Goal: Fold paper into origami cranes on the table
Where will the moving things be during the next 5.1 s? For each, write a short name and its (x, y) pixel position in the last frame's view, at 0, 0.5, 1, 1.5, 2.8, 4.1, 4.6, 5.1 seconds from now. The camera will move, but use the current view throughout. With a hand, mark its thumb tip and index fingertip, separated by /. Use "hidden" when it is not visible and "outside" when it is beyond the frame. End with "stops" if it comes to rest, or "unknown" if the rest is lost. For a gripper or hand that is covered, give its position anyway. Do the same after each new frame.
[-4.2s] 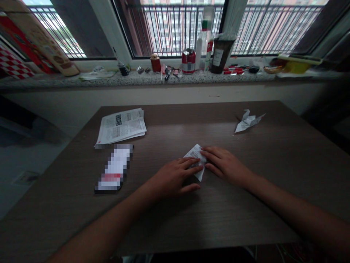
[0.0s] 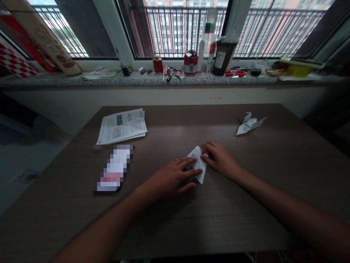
left hand: (194, 186)/(202, 171) (197, 192)/(206, 177) (197, 192)/(206, 176) (197, 192)/(206, 176) (194, 200)/(206, 186) (186, 172)/(194, 166) (189, 168)/(192, 166) (194, 163)/(191, 164)
right hand: (203, 156)/(204, 155) (203, 157)/(203, 156) (207, 181)/(197, 161) (212, 182)/(202, 163) (217, 192)/(204, 174) (210, 178)/(202, 167) (211, 178)/(201, 169) (209, 183)/(199, 176)

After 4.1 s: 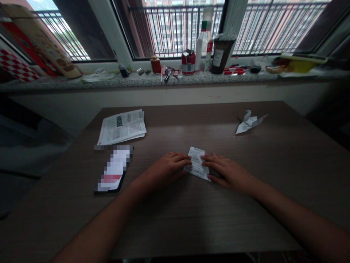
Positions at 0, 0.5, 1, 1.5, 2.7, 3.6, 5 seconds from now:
left hand: (185, 171)/(193, 165) (188, 167)/(191, 166) (193, 163)/(190, 163) (193, 161)/(191, 160) (192, 181)/(197, 169) (195, 184)/(201, 168) (194, 183)/(201, 165)
right hand: (209, 177)/(201, 167) (210, 178)/(200, 169) (208, 183)/(198, 176) (211, 187)/(202, 181) (211, 191)/(198, 182) (206, 169)/(198, 159) (204, 172)/(196, 162)

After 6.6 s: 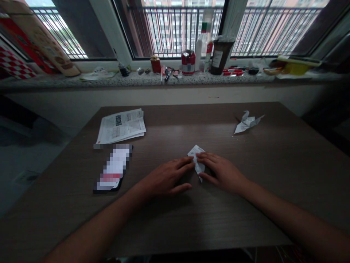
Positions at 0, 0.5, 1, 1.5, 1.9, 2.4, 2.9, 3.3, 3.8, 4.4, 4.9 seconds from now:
left hand: (191, 189)/(196, 165) (186, 182)/(195, 166) (188, 179)/(195, 163) (192, 190)/(199, 168) (200, 192)/(201, 168) (202, 193)/(201, 169) (201, 192)/(202, 168) (199, 191)/(200, 169) (197, 187)/(198, 170) stops
right hand: (200, 175)/(194, 160) (199, 178)/(195, 161) (207, 173)/(197, 160) (209, 163)/(200, 157) (204, 163)/(205, 163) (206, 152)/(207, 153) (209, 144)/(211, 147) (203, 162)/(205, 162) (199, 169)/(202, 168) (205, 173)/(200, 154) (204, 173)/(198, 152)

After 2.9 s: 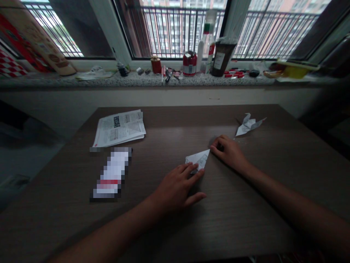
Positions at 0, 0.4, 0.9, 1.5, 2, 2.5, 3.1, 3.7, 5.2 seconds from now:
kite-shaped folded newspaper piece: (197, 161) (197, 161) (196, 163) (196, 163) (196, 163) (195, 164) (197, 164) (197, 163) (201, 170)
left hand: (205, 197)/(205, 172) (203, 195)/(203, 173) (200, 192)/(200, 174) (198, 189)/(202, 173) (198, 191)/(201, 174) (197, 191)/(201, 175) (195, 191)/(199, 173) (194, 187)/(198, 173) (198, 182)/(203, 169)
right hand: (212, 147)/(214, 149) (206, 165)/(207, 165) (202, 172)/(205, 172) (208, 177)/(202, 157) (207, 176)/(201, 155) (198, 176)/(193, 154) (205, 171)/(202, 150) (208, 170)/(201, 153) (206, 165)/(201, 156)

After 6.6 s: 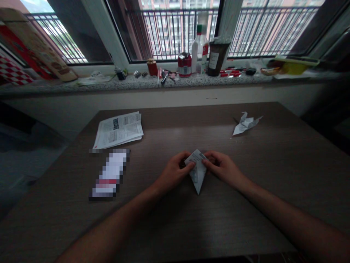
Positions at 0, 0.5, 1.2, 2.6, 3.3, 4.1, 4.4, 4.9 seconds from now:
right hand: (202, 161)/(200, 161) (203, 161)/(200, 161) (206, 163)/(202, 161) (202, 162)/(201, 165) (202, 163)/(202, 166) stops

